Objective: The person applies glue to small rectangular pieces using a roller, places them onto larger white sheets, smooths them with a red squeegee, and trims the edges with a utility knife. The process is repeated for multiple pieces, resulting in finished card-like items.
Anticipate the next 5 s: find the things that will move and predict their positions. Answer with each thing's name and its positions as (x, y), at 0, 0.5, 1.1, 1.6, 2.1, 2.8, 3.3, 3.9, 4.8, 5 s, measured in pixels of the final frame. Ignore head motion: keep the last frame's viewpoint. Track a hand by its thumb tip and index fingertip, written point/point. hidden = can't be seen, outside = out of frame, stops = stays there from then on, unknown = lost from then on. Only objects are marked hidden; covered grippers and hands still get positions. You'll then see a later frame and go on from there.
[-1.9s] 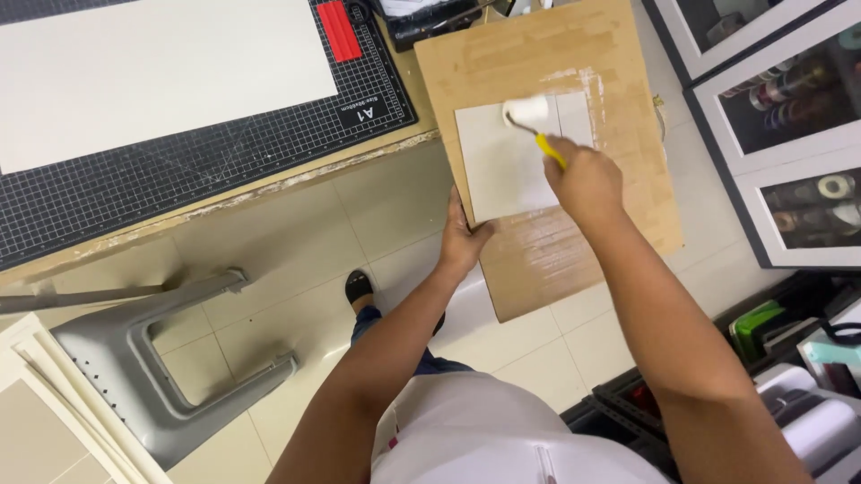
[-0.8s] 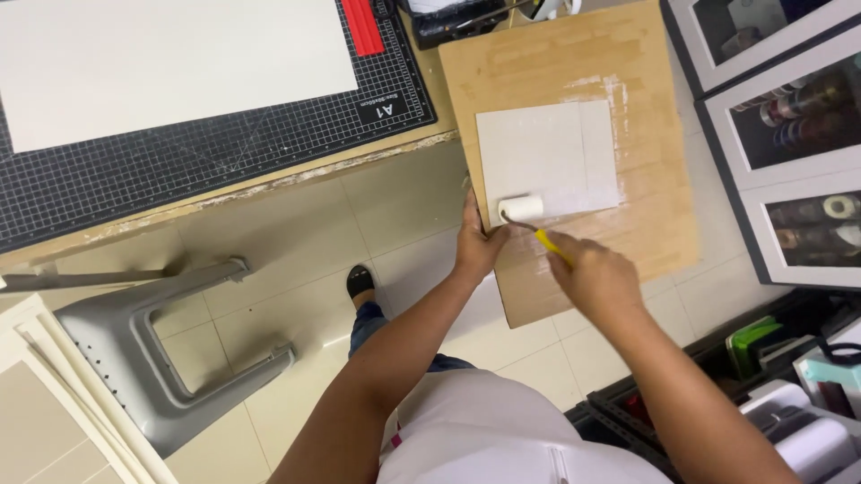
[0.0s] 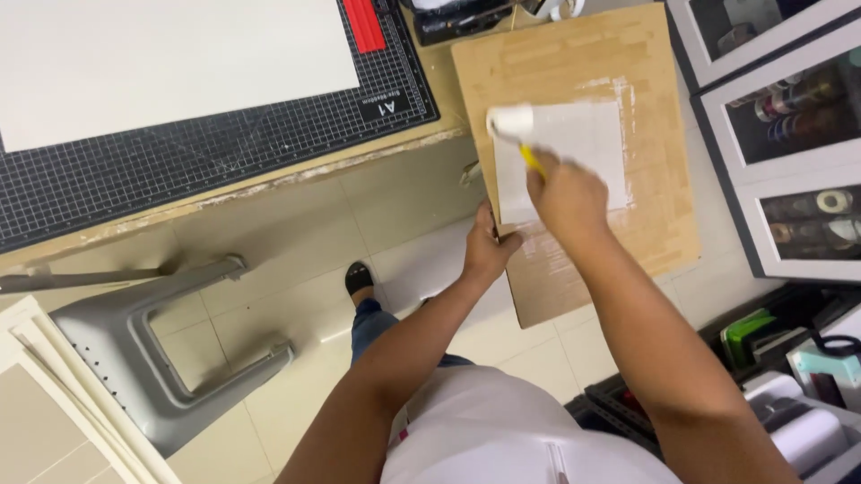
glue roller with yellow handle: (519, 144) (518, 121) (523, 199) (633, 204) (628, 205) (540, 207) (634, 123) (559, 107) (632, 153) (548, 174)
left hand: (523, 233)/(495, 193) (521, 229)/(492, 188) (520, 230)/(492, 188) (525, 249)/(503, 202) (526, 250)/(500, 201) (523, 249)/(507, 224) (528, 247)/(504, 197) (528, 248)/(497, 196) stops
right hand: (532, 184)/(536, 164) (530, 167)/(533, 148) (540, 226)/(541, 205) (666, 214)/(648, 200) (660, 210)/(638, 196) (592, 212)/(564, 199) (674, 131)/(663, 107) (608, 115)/(589, 98) (668, 161)/(649, 143) (598, 177)/(577, 163)

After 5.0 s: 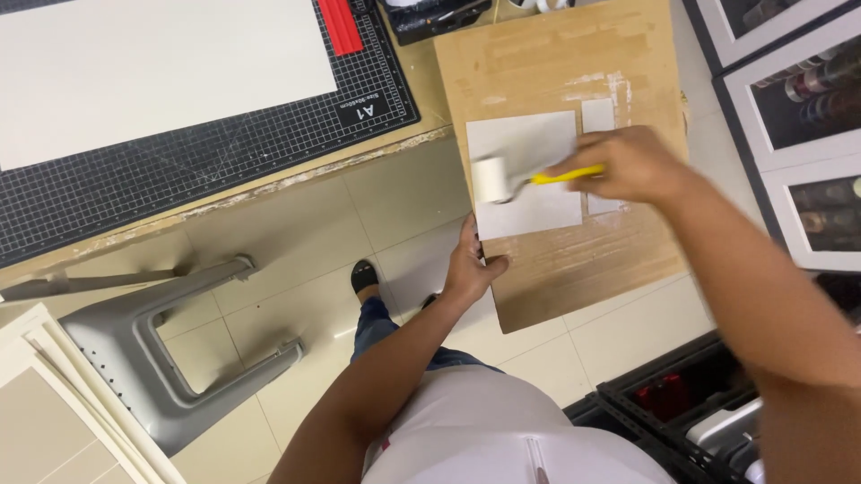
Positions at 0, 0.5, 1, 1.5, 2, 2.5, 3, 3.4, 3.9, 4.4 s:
glue roller with yellow handle: (529, 180) (527, 201) (626, 195) (629, 231) (598, 32) (409, 6) stops
square grey chipboard piece: (526, 173) (526, 173) (526, 173) (526, 173) (526, 173) (526, 173) (526, 174) (521, 176) (408, 159) outside
left hand: (508, 260)/(476, 209) (508, 261)/(486, 222) (507, 259)/(490, 229) (506, 262)/(487, 225) (505, 254)/(488, 226) (495, 255)/(470, 211) (498, 233)/(465, 194) (487, 213)/(462, 190) (280, 227)/(284, 173) outside
right hand: (577, 183)/(554, 170) (576, 207)/(555, 196) (648, 220)/(652, 196) (639, 256)/(644, 231) (606, 68)/(607, 47) (420, 3)/outside (585, 193)/(586, 183) (588, 188)/(586, 178) (484, 170)/(490, 156) (135, 53)/(130, 30)

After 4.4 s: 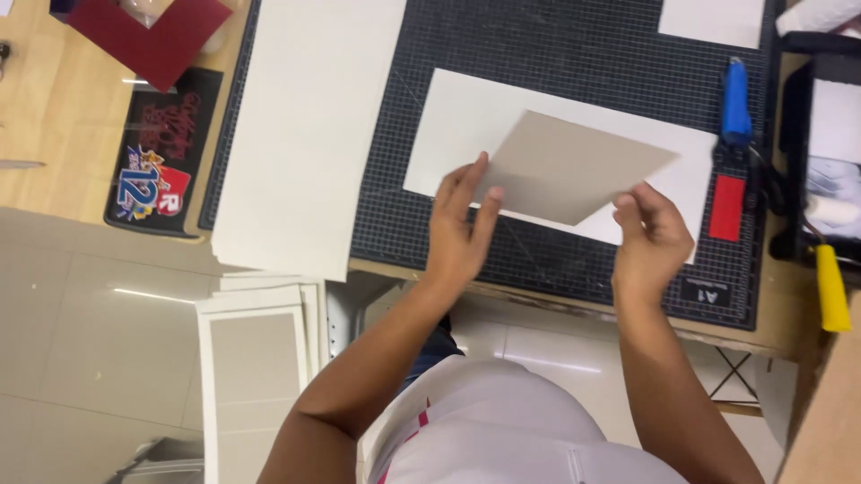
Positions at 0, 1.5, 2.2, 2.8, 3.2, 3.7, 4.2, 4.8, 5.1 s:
square grey chipboard piece: (572, 165) (480, 145) (478, 142) stops
narrow grey chipboard strip: outside outside outside outside outside outside outside outside (837, 426)
left hand: (500, 198)/(486, 159) (424, 142)/(427, 131) (452, 133)/(456, 99) (458, 144)/(476, 104) (607, 127)/(630, 103) outside outside outside outside
right hand: (623, 201)/(640, 189) (520, 151)/(526, 135) (524, 130)/(525, 109) (496, 204)/(502, 193) (834, 416)/outside outside outside outside outside

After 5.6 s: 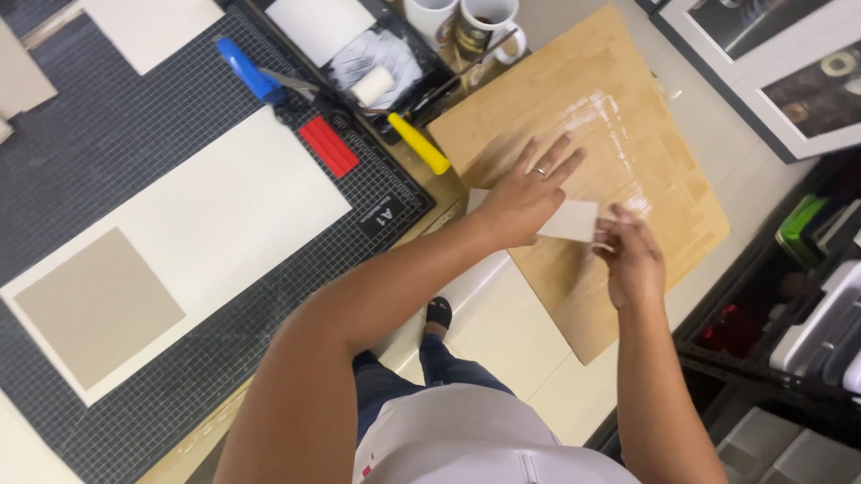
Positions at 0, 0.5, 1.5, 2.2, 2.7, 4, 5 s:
narrow grey chipboard strip: (538, 215) (355, 220) (179, 256) (179, 255) (181, 254) (182, 253) (193, 250)
left hand: (533, 237)/(554, 197) (343, 274)/(319, 210) (118, 251)/(116, 245) (118, 253)/(116, 242) (123, 253)/(121, 241) (125, 252)/(122, 239) (130, 242)/(126, 219)
right hand: (616, 222)/(608, 212) (351, 280)/(345, 217) (136, 289)/(152, 249) (143, 284)/(154, 245) (145, 283)/(151, 245) (150, 282)/(155, 244) (164, 282)/(169, 239)

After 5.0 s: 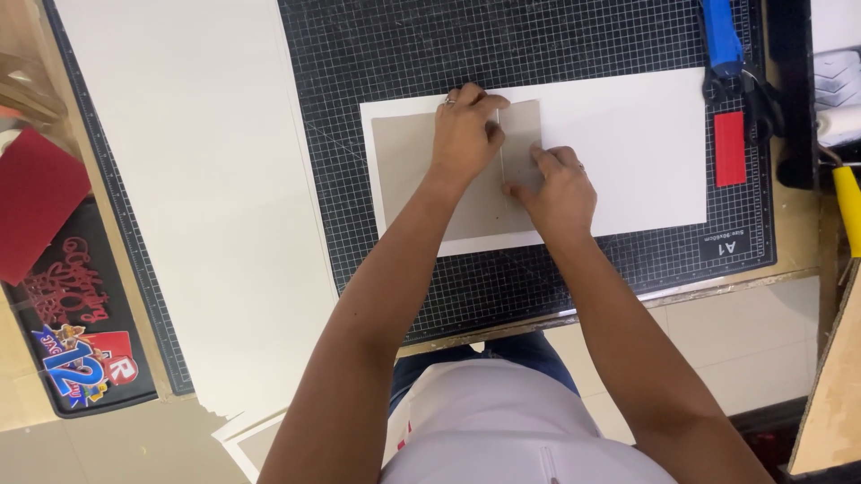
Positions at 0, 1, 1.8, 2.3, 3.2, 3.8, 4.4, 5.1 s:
left hand: (487, 126)/(504, 104) (487, 127)/(502, 103) (484, 125)/(500, 105) (484, 125)/(500, 104) (498, 207)/(485, 174) (500, 208)/(486, 180) (499, 208)/(489, 178) (503, 213)/(494, 183)
right hand: (505, 190)/(534, 151) (505, 191)/(533, 151) (507, 189)/(531, 153) (511, 189)/(534, 150) (520, 189)/(534, 151) (519, 191)/(533, 152) (520, 190)/(534, 153) (524, 170)/(533, 149)

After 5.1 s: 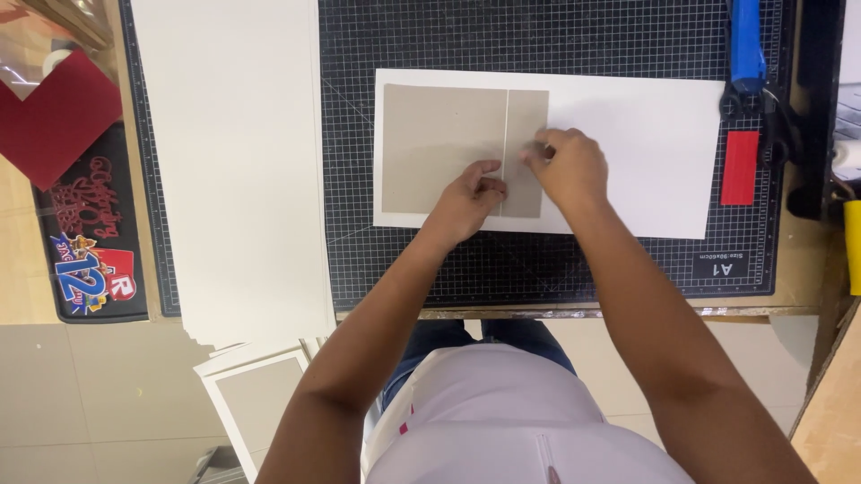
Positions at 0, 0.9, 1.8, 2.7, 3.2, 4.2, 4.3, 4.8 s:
square grey chipboard piece: (444, 151) (444, 151) (444, 151) (444, 151) (444, 151) (412, 199) (413, 194) (419, 211)
narrow grey chipboard strip: (525, 153) (522, 154) (521, 158) (518, 172) (518, 172) (491, 239) (491, 232) (501, 240)
long white paper sheet: (545, 153) (545, 153) (545, 153) (545, 153) (545, 153) (507, 219) (508, 215) (521, 213)
red squeegee: (739, 167) (739, 167) (739, 167) (739, 167) (739, 167) (735, 193) (735, 194) (798, 188)
left hand: (497, 193)/(496, 164) (493, 206)/(520, 189) (518, 240)/(534, 218) (446, 158)/(416, 104) (469, 242)/(460, 179) (424, 304)/(458, 303) (422, 291)/(457, 291) (430, 292)/(492, 309)
right hand: (527, 155)/(539, 137) (519, 124)/(517, 93) (509, 123)/(508, 97) (456, 129)/(465, 76) (449, 148)/(450, 99) (715, 179)/(780, 159) (715, 182)/(774, 167) (792, 187)/(829, 164)

